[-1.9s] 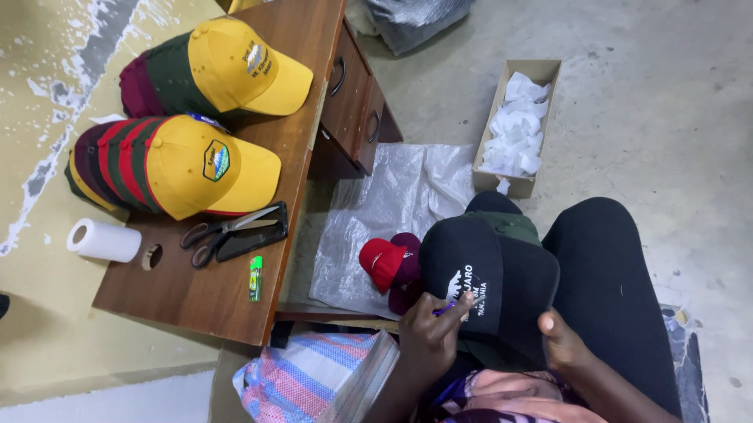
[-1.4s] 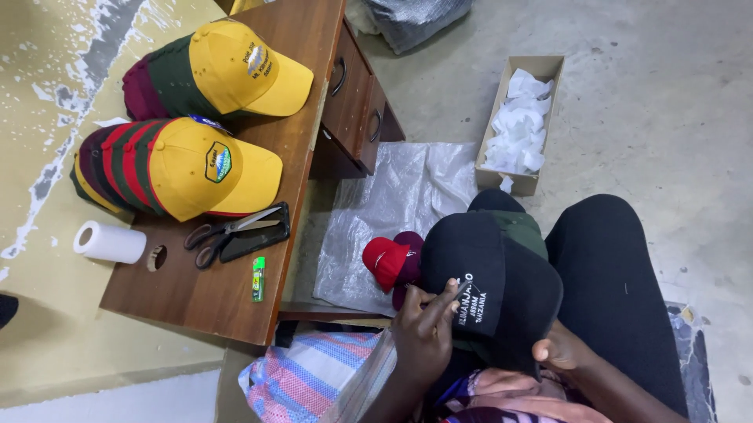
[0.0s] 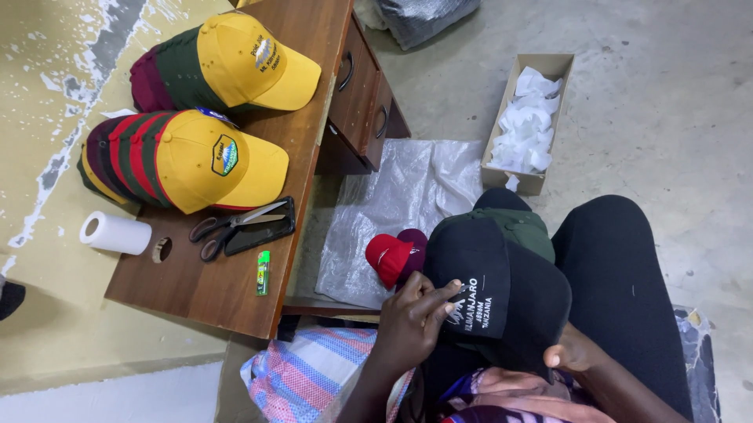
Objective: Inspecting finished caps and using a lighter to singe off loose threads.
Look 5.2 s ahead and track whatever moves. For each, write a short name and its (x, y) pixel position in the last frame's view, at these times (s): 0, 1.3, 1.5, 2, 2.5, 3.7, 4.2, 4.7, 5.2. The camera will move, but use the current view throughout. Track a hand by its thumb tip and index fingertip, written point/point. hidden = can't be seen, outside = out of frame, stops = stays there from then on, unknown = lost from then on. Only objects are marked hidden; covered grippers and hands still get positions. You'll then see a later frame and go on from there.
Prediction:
right hand: (548, 354)/(509, 296) (542, 356)/(508, 293) (540, 356)/(512, 290) (542, 357)/(516, 295) (544, 333)/(510, 282) (547, 325)/(506, 287) stops

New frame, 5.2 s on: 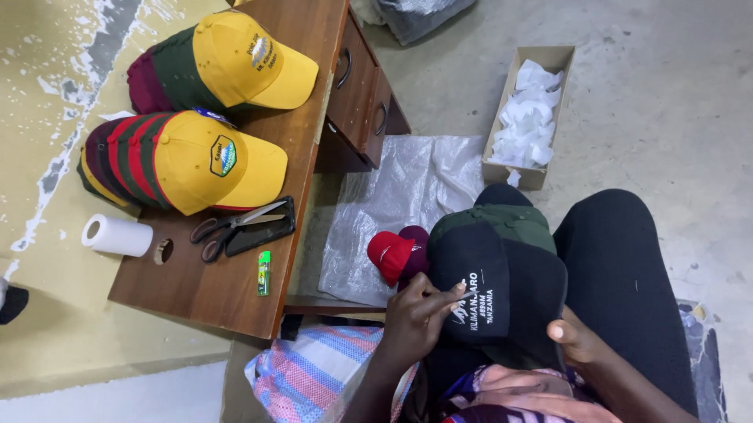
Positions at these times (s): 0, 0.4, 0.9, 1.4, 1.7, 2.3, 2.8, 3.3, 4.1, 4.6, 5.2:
black Kilimanjaro cap: (498, 287) (501, 284) (505, 275) (504, 277) (499, 279) (504, 277) stops
purple thread snips: (442, 297) (450, 291) (458, 307) (458, 309) (452, 311) (456, 308) stops
left hand: (452, 300)/(464, 286) (459, 286)/(460, 265) (469, 310)/(471, 290) (470, 317)/(474, 293) (468, 314)/(468, 292) (468, 306)/(472, 298) (469, 319)/(474, 301) (471, 316)/(477, 299) stops
right hand: (550, 324)/(513, 285) (556, 328)/(512, 291) (566, 279)/(527, 274) (562, 273)/(518, 276) (555, 280)/(515, 286) (566, 277)/(525, 274) (571, 272)/(527, 272) (573, 269)/(530, 267) (575, 269)/(532, 263) (574, 271)/(527, 267) (573, 271)/(525, 267)

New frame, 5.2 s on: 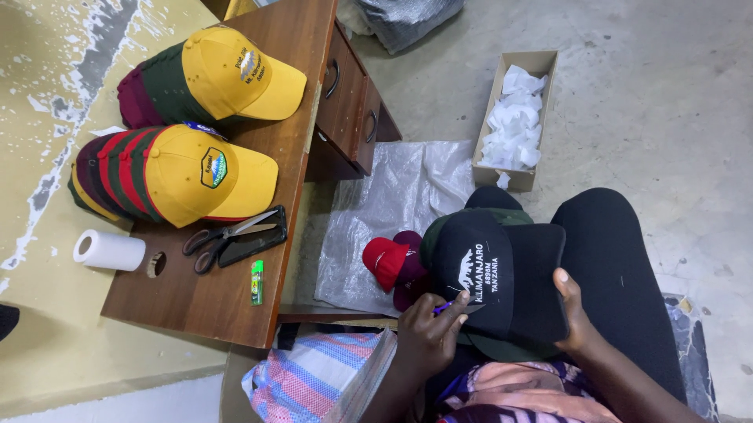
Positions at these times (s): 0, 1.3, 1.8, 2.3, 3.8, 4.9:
left hand: (460, 315)/(466, 294) (464, 313)/(465, 292) (457, 304)/(467, 294) (456, 302)/(464, 295) (454, 307)/(452, 294) (479, 315)/(476, 291)
right hand: (558, 269)/(513, 267) (559, 268)/(517, 267) (561, 271)/(520, 267) (562, 269)/(522, 265) (564, 268)/(522, 265) (546, 313)/(510, 273)

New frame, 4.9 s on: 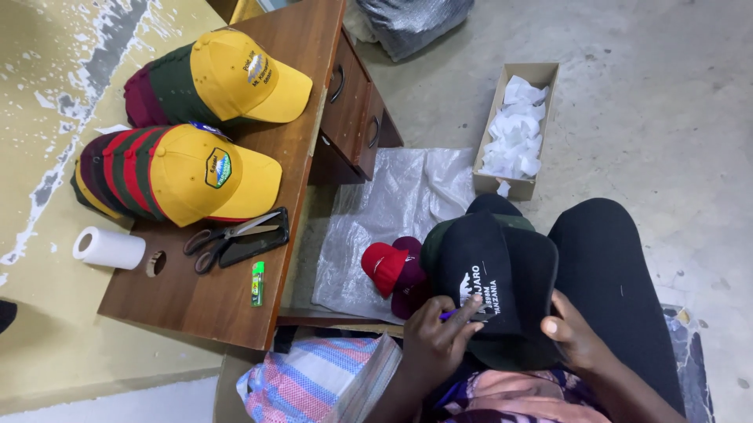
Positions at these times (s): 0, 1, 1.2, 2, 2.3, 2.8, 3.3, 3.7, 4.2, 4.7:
black Kilimanjaro cap: (494, 286) (494, 287) (499, 288) (526, 274) (516, 277) (508, 280) (504, 280) (498, 281) stops
purple thread snips: (461, 316) (217, 300) (231, 285) (226, 299) stops
green lighter: (258, 283) (258, 283) (258, 283) (462, 316) (462, 320) (456, 316) (451, 316) (447, 317) (451, 322) (457, 326)
left hand: (478, 320)/(476, 296) (234, 285)/(226, 282) (240, 284)/(235, 276) (469, 316)/(466, 313) (457, 309)/(468, 335) (446, 300)/(460, 335) (441, 301)/(459, 336) (439, 301)/(453, 338) (443, 307)/(456, 345) (449, 311)/(461, 347)
right hand: (544, 319)/(509, 280) (557, 328)/(528, 291) (556, 330)/(522, 287) (573, 331)/(548, 288) (548, 345)/(533, 301) (523, 358)/(517, 313) (517, 366)/(511, 317) (510, 375)/(505, 318) (503, 380)/(502, 313) (501, 380)/(501, 312)

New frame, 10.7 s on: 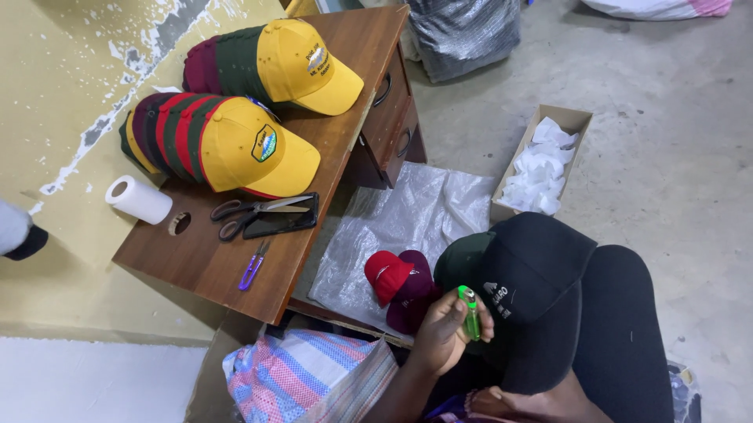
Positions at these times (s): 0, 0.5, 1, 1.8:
green lighter: (469, 311) (453, 297) stops
left hand: (463, 302)/(481, 310) (464, 301)/(462, 314) stops

